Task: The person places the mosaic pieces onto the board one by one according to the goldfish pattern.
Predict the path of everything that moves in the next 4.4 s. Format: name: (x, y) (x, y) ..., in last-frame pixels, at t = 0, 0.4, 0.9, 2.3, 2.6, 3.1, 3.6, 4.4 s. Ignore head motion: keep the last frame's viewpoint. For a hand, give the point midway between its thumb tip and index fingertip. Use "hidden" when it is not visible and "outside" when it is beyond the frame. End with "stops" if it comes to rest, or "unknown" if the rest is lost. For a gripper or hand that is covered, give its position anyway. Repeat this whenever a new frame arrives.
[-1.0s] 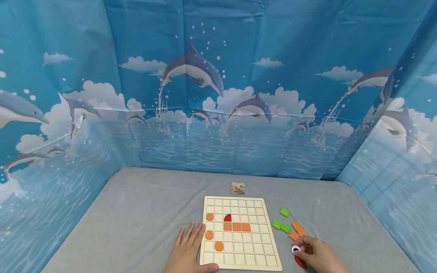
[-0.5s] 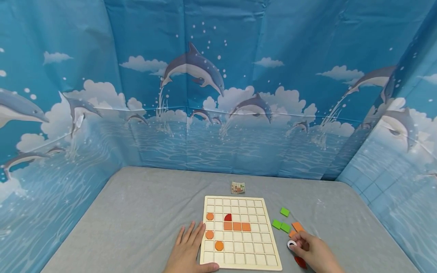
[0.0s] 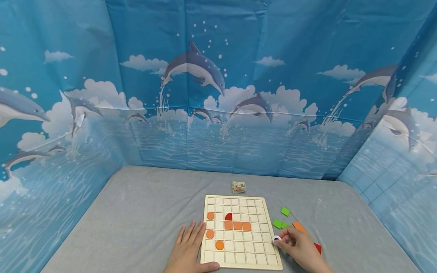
white round eye piece with black dot: (277, 240) (261, 238) (245, 235) (230, 235) stops
right hand: (283, 240) (267, 238) (252, 234) (236, 234) (236, 233) (236, 233) (238, 234) (250, 234)

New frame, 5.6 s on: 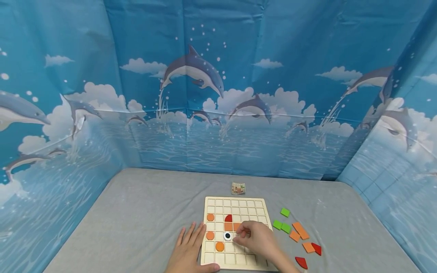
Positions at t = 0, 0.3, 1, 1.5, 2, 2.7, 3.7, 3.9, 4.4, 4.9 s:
orange square tile: (294, 237) (294, 237) (294, 237) (294, 237) (294, 237) (294, 237) (294, 237) (294, 238) (290, 239) (266, 237)
right hand: (242, 238) (234, 237) (233, 239) (236, 236) (261, 228) (297, 235) (302, 241) (302, 241) (297, 240) (274, 237)

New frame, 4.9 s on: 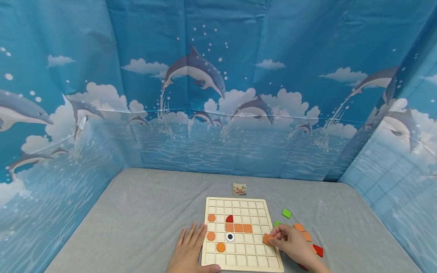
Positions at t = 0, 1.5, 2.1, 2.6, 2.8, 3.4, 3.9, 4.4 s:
orange square tile: (268, 239) (240, 238) stops
right hand: (276, 239) (247, 235) (246, 235) (247, 237) (249, 237) (277, 230) (298, 225) (302, 226)

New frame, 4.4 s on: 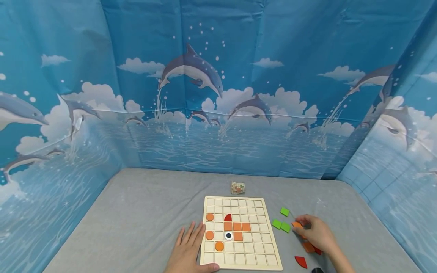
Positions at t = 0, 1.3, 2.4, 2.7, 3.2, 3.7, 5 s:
orange square tile: (297, 225) (297, 226) (297, 225) (287, 226) (269, 231) (254, 234) (247, 236)
right hand: (300, 224) (304, 228) (303, 225) (293, 225) (276, 232) (261, 233) (254, 235)

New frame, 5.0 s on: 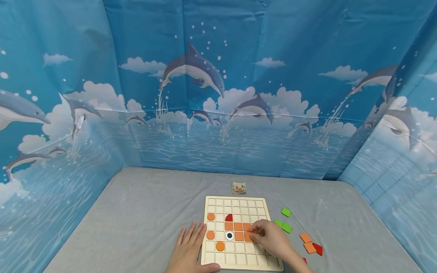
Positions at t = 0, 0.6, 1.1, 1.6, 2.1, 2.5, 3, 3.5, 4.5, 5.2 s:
right hand: (255, 235) (255, 236) (268, 237) (290, 244) (297, 257) (303, 261) (305, 263) (303, 261) stops

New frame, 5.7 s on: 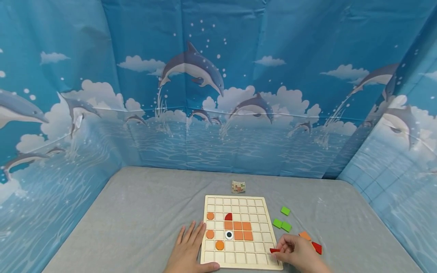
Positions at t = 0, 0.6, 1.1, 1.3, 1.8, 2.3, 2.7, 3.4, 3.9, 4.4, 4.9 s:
red quarter-circle tile: (274, 251) (239, 247) (229, 245) stops
right hand: (281, 253) (245, 246) (237, 243) (237, 243) (237, 243) (237, 246) (238, 247) (239, 248) (247, 247) (276, 237) (303, 232)

